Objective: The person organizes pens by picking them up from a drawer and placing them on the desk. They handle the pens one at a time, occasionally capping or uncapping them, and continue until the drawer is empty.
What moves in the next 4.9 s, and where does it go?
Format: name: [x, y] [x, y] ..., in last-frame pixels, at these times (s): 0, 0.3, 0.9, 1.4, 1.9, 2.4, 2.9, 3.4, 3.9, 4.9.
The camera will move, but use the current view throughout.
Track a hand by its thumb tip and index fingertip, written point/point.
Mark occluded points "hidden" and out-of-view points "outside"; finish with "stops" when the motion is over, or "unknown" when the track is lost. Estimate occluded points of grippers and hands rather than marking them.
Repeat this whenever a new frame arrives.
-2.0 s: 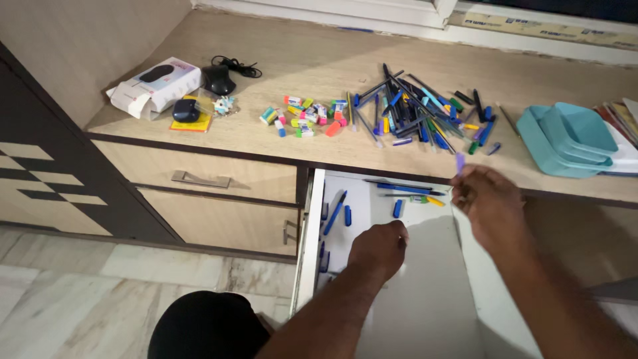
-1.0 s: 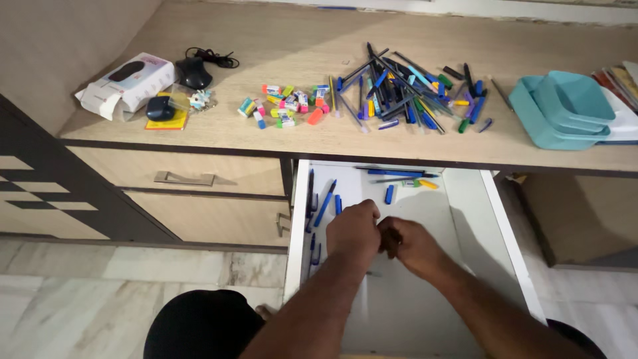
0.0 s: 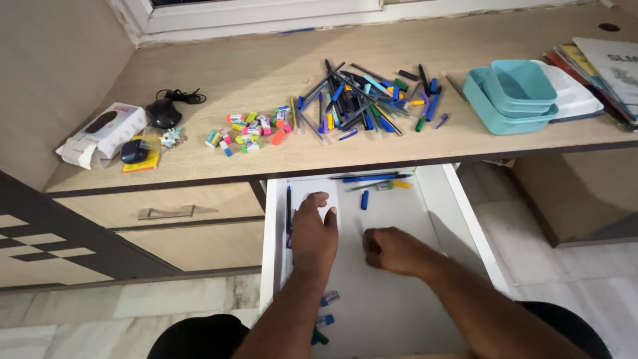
slim grey-green pen: [361, 233] [367, 219] [362, 209] [365, 205] [399, 115] [384, 114] [390, 102] stops
blue and white eraser: [330, 297] [330, 297] [330, 297] [330, 297] [330, 297] [330, 297] [330, 297] [330, 297] [332, 295] [348, 229]
left hand: [332, 208]/[325, 196] [358, 220]/[354, 208] [361, 213]/[359, 213] [346, 203]/[352, 205] [335, 195]/[316, 181] [332, 194]/[315, 179] [326, 194]/[280, 178] [318, 200]/[279, 175] [322, 203]/[282, 177] [318, 208]/[283, 176]
right hand: [371, 261]/[373, 254] [369, 246]/[372, 242] [366, 242]/[363, 242] [376, 235]/[358, 228] [390, 152]/[387, 139] [391, 137]/[388, 126] [339, 269]/[334, 264] [335, 292]/[331, 283] [336, 304]/[337, 291] [352, 227]/[351, 225]

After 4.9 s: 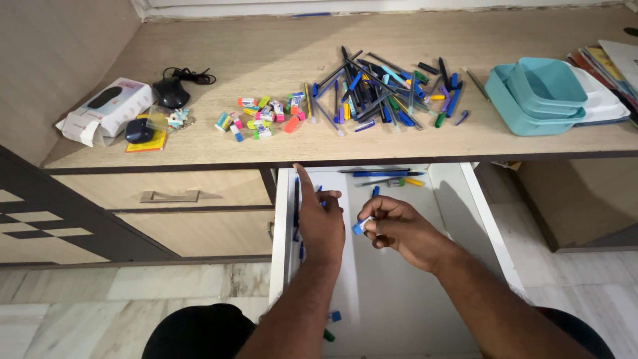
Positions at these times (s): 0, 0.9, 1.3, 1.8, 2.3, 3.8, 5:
blue and white eraser: [363, 225] [357, 204] [330, 142] [278, 105] hidden hidden hidden
blue and white eraser: [333, 317] hidden hidden hidden hidden hidden [361, 235]
left hand: [331, 201]/[295, 165] [328, 197]/[290, 163] [326, 195]/[283, 164] [327, 192]/[282, 165] [321, 193]/[287, 164] [331, 200]/[296, 169] [330, 196]/[293, 166]
right hand: [368, 224]/[366, 221] [376, 192]/[364, 199] [341, 138]/[337, 135] [288, 111]/[285, 107] [314, 144]/[300, 135] [341, 293]/[348, 286] [362, 247]/[352, 236]

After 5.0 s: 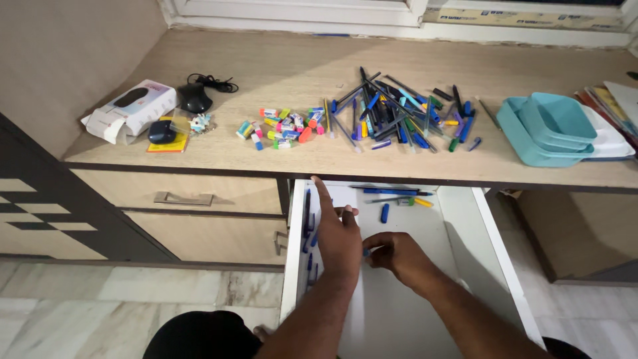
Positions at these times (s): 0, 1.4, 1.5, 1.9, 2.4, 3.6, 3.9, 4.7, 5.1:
blue and white eraser: [372, 250] [319, 145] [318, 138] hidden hidden hidden hidden hidden hidden
dark green pen cap: hidden hidden hidden hidden hidden [340, 327] [349, 298] [373, 226] [402, 181]
left hand: [347, 210]/[313, 177] [337, 210]/[311, 177] [337, 210]/[306, 176] [338, 209]/[307, 176] [338, 211]/[311, 176] [335, 206]/[337, 201] [341, 210]/[342, 203] [355, 210]/[353, 206] [358, 206]/[353, 204]
right hand: [373, 262]/[363, 251] [323, 153]/[322, 155] [321, 145]/[320, 148] [307, 140]/[302, 133] [380, 236]/[371, 231] [344, 335]/[328, 312] [354, 312]/[341, 306] [388, 224]/[381, 225] [415, 193]/[417, 188]

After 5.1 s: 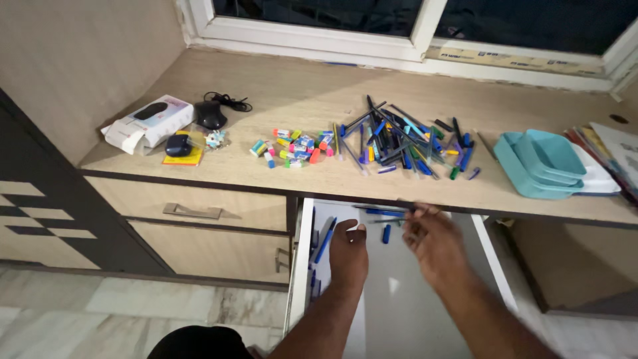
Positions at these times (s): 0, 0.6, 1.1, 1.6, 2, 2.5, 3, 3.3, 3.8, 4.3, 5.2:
black pen: [313, 227] [313, 227] [313, 227] [313, 227] [332, 234] [374, 262] [377, 266] [379, 264] [381, 260] [381, 264] [380, 254]
blue ballpoint pen: [325, 240] [325, 240] [325, 240] [325, 240] [339, 235] [378, 267] [386, 269] [376, 276] [395, 265] stops
translucent dark blue pen cap: [316, 239] [316, 239] [316, 239] hidden hidden hidden hidden [375, 255] [400, 241] [414, 218] hidden
left hand: [364, 226]/[358, 223] [365, 224]/[357, 221] [380, 235]/[368, 227] [371, 254]/[340, 224] [364, 258]/[341, 243] [375, 278]/[373, 258] [372, 267]/[376, 256] [379, 257]/[380, 247] [381, 266]/[383, 246] [372, 273]/[371, 261] [372, 268]/[371, 261]
right hand: [419, 216]/[420, 212] [472, 132]/[455, 132] [411, 239]/[402, 236] [407, 258]/[405, 253] [405, 262]/[401, 256] [397, 271]/[395, 261] [398, 272]/[397, 256] [388, 274]/[388, 256] [405, 248]/[405, 247] [417, 229]/[415, 225] [441, 208]/[440, 194]

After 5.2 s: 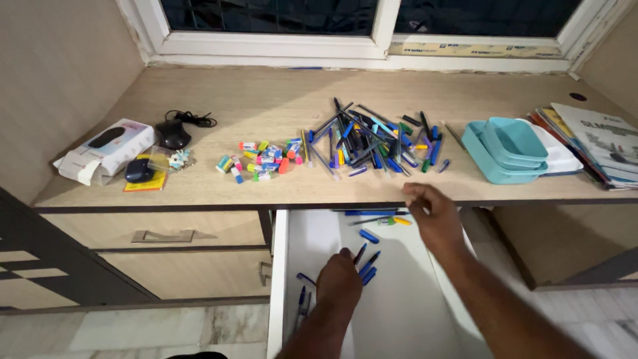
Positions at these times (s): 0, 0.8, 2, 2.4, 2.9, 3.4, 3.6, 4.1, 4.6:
black pen: [359, 256] [379, 261] [356, 247] [403, 244] [405, 214] [420, 148] [408, 141] [386, 147] hidden
blue ballpoint pen: [367, 266] hidden [369, 265] [369, 265] [361, 260] [356, 255] [351, 251] [349, 250] [349, 245]
left hand: [349, 273]/[349, 265] [362, 264]/[363, 254] [354, 237]/[351, 226] [358, 258]/[360, 254] [353, 285]/[352, 272] [356, 287]/[351, 272] [357, 285]/[351, 266] [357, 280]/[350, 264] [356, 272]/[355, 264]
right hand: [409, 205]/[407, 192] [382, 271]/[377, 259] [371, 274]/[370, 272] [380, 260]/[378, 256] [388, 231]/[383, 226] [435, 159]/[433, 156] [424, 148]/[421, 139] [402, 137]/[399, 134] [407, 203]/[402, 186]

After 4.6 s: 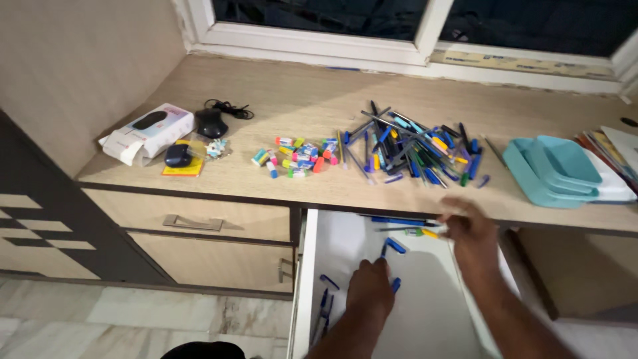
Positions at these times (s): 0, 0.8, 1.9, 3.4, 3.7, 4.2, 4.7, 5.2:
blue ballpoint pen: [383, 254] [397, 255] [422, 211] hidden hidden hidden hidden hidden
blue pen cap: [396, 285] [396, 285] [396, 285] [396, 285] [396, 285] [396, 285] [396, 285] [387, 309]
blue pen cap: [396, 245] [396, 245] [396, 245] [396, 245] [396, 245] [396, 245] [396, 245] [388, 289]
bunch of pens with a yellow cap: [404, 225] [404, 225] [404, 225] [404, 225] [404, 225] [404, 225] [388, 234] [392, 292]
left hand: [385, 282]/[383, 274] [397, 265]/[404, 262] [394, 288]/[403, 280] [386, 290]/[386, 280] [384, 294]/[386, 283] [383, 296]/[384, 287] [383, 291]/[380, 281] [375, 284]/[379, 278]
right hand: [447, 218]/[442, 200] [411, 283]/[401, 267] [412, 242]/[411, 233] [423, 265]/[415, 258] [420, 268]/[418, 249] [411, 240]/[421, 216] [394, 242]/[402, 224] [399, 283]/[395, 275]

